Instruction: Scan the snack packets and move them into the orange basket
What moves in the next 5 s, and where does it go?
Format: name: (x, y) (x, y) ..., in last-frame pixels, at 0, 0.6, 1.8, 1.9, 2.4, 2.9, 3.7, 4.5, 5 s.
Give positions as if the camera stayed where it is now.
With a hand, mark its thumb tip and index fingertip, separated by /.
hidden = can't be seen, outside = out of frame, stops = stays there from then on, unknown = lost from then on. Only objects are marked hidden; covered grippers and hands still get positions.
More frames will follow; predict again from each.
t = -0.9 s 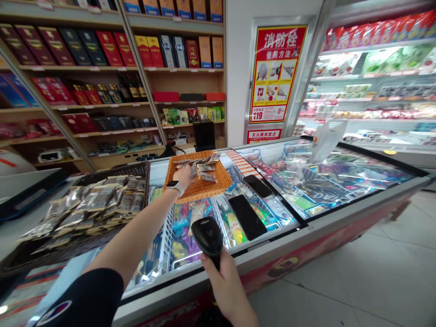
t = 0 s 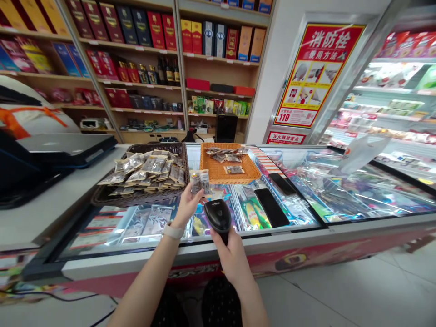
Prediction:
black barcode scanner: (218, 218) (215, 217) (188, 218) (191, 215) (233, 207) (250, 210) (213, 218) (206, 229) (205, 224)
clear snack packet: (234, 170) (234, 170) (234, 170) (234, 170) (234, 170) (238, 163) (196, 180) (185, 195) (170, 181)
left hand: (205, 190)/(200, 182) (204, 188)/(203, 183) (155, 157)/(138, 153) (150, 153)/(136, 150) (219, 160)/(216, 157) (236, 160)/(232, 158) (191, 171)/(189, 171) (179, 184)/(181, 182) (158, 171)/(161, 168)
right hand: (212, 228)/(212, 220) (209, 228)/(210, 216) (181, 233)/(179, 224) (185, 232)/(183, 222) (228, 218)/(225, 211) (247, 219)/(243, 212) (208, 230)/(206, 222) (199, 242)/(199, 232) (197, 236)/(197, 225)

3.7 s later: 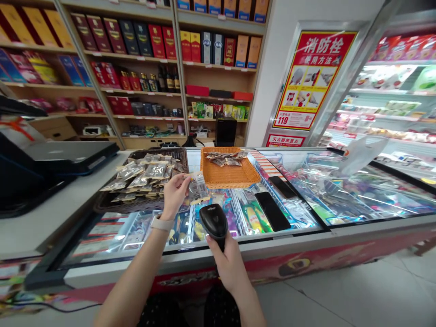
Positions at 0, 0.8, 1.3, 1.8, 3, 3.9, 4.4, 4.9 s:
black barcode scanner: (214, 223) (207, 234) (206, 229) (204, 228) (246, 219) (236, 215) (216, 233) (217, 237)
clear snack packet: (196, 185) (189, 199) (175, 186) hidden hidden hidden hidden hidden
clear snack packet: hidden hidden hidden hidden (216, 158) (214, 167) (201, 205) (202, 207)
left hand: (192, 176)/(189, 176) (180, 189)/(182, 187) (160, 176)/(163, 174) unknown
right hand: (209, 235)/(207, 227) (200, 247)/(200, 237) (198, 241)/(198, 230) (199, 239)/(198, 228) (244, 229)/(242, 224) (232, 227)/(228, 218) (211, 245)/(211, 238) (211, 250)/(212, 246)

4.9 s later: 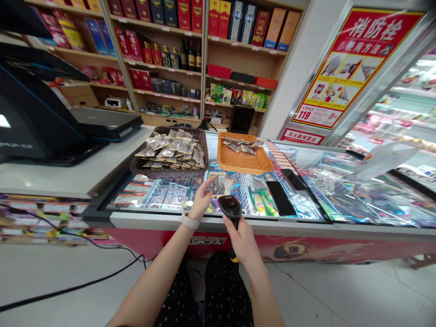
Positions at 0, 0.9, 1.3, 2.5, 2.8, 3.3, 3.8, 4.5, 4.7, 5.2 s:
black barcode scanner: (230, 208) (201, 152) (202, 154) (259, 156) (255, 156) (243, 170) (243, 171) (242, 167) (242, 166) (249, 161)
clear snack packet: (217, 183) (180, 139) (178, 140) hidden hidden hidden hidden hidden hidden hidden
clear snack packet: hidden hidden hidden hidden (232, 142) (216, 157) (215, 157) (193, 131) hidden hidden
left hand: (213, 194)/(215, 180) (175, 144)/(177, 134) (177, 140)/(177, 136) unknown
right hand: (226, 215)/(224, 215) (192, 155)/(195, 161) (196, 156)/(197, 161) (260, 157)/(254, 164) (256, 160)/(251, 166) (244, 179)/(239, 175) (244, 180)/(241, 177) (246, 174)/(240, 176) (245, 174)/(240, 175) (248, 166)/(245, 169)

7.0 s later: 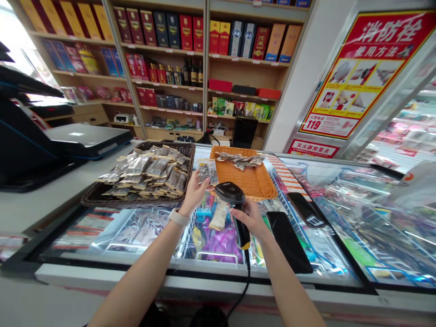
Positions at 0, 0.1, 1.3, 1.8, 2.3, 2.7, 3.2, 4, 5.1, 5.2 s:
black barcode scanner: (232, 195) (231, 195) (236, 192) (242, 187) (242, 187) (242, 189) (244, 188) stops
clear snack packet: hidden hidden hidden hidden (228, 154) (217, 171) (216, 178) (214, 185) (206, 177) (207, 176)
left hand: (212, 178)/(206, 170) (212, 178)/(206, 170) (195, 155)/(194, 151) (223, 167)/(221, 165) (227, 154)/(228, 156) (211, 162)/(211, 158) (207, 174)/(211, 168) (217, 189)/(221, 179) (201, 169)/(196, 175) (201, 168)/(193, 176)
right hand: (229, 209)/(229, 206) (229, 210)/(229, 207) (232, 205)/(231, 202) (236, 197)/(236, 198) (236, 197)/(236, 198) (239, 198)/(236, 198) (243, 199)/(240, 199) stops

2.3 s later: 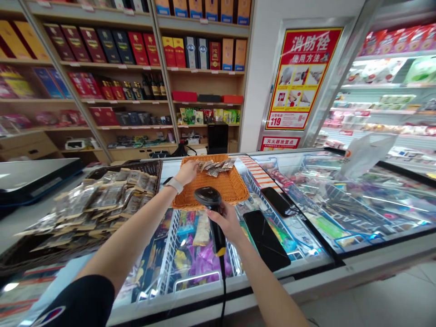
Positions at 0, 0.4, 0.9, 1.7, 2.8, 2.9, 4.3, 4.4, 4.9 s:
clear snack packet: (198, 165) (184, 187) (181, 196) (183, 202) (171, 197) (172, 196) (169, 185) (157, 175) hidden
left hand: (197, 166)/(200, 166) (174, 179)/(175, 175) (169, 195)/(173, 187) (187, 206)/(190, 195) (163, 190)/(159, 197) (162, 189)/(155, 199) (169, 190)/(162, 182) (157, 181)/(147, 174) (151, 173)/(137, 164)
right hand: (205, 211)/(207, 212) (206, 212)/(207, 211) (211, 212)/(211, 212) (212, 209)/(211, 210) (214, 211)/(211, 210) (213, 212)/(211, 211) (205, 224)/(207, 219) (205, 223)/(207, 219) (202, 221)/(206, 220)

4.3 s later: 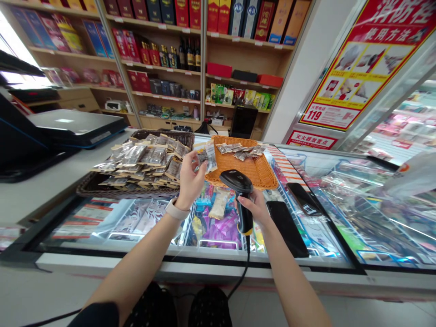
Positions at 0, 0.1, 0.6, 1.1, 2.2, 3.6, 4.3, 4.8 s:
black barcode scanner: (238, 183) (238, 184) (238, 183) (238, 182) (252, 176) (232, 191) stops
clear snack packet: (206, 157) (197, 145) hidden hidden hidden hidden hidden hidden
clear snack packet: hidden hidden hidden hidden (233, 145) (210, 166) (210, 165) (208, 162)
left hand: (206, 162)/(200, 152) (198, 151)/(189, 142) (185, 143)/(176, 132) (221, 151)/(217, 144) (233, 151)/(233, 148) (210, 174)/(210, 166) (210, 174)/(210, 167) (207, 170)/(207, 162)
right hand: (237, 199)/(236, 196) (237, 198)/(236, 196) (235, 196)/(236, 196) (235, 195)/(233, 193) (247, 184)/(242, 183) (226, 204)/(229, 202) stops

